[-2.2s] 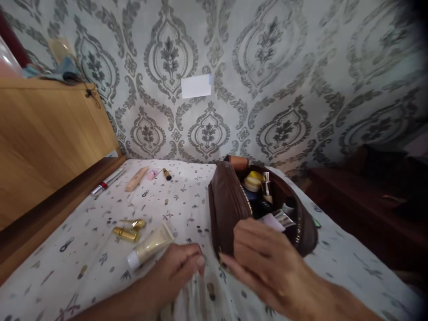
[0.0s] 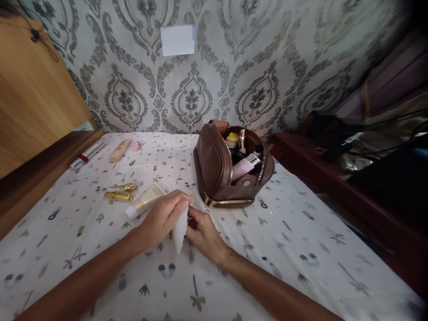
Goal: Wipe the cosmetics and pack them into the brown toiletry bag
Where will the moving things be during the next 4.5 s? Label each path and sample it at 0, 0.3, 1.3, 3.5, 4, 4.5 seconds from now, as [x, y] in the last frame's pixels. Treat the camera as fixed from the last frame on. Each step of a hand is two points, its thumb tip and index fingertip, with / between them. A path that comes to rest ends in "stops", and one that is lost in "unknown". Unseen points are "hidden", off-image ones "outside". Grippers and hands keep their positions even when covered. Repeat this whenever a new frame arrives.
small dark bottle with gold cap: [189, 202] [184, 210] [195, 203] hidden hidden [238, 132]
white wipe: [180, 227] [175, 219] [177, 221] hidden hidden [186, 213]
left hand: [186, 198]/[194, 207] [178, 187]/[191, 191] [185, 192]/[183, 211] unknown
right hand: [173, 221]/[177, 225] [176, 221]/[177, 217] [195, 201]/[195, 198] [224, 138]/[217, 137] [224, 138]/[219, 137] [239, 119]/[248, 129]

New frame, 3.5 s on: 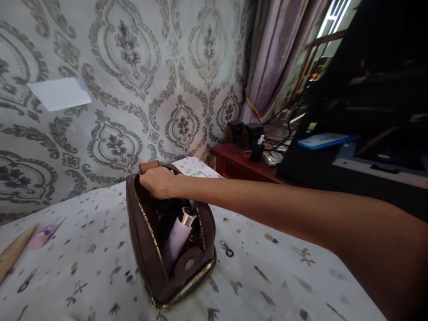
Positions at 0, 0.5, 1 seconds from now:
right hand: [151, 188]/[146, 188] [151, 190]/[148, 188] [134, 184]/[152, 193]

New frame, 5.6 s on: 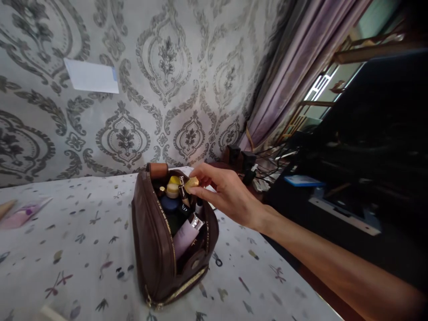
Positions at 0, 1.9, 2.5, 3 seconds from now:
right hand: [188, 189]/[191, 185] [173, 226]/[177, 231] outside unknown

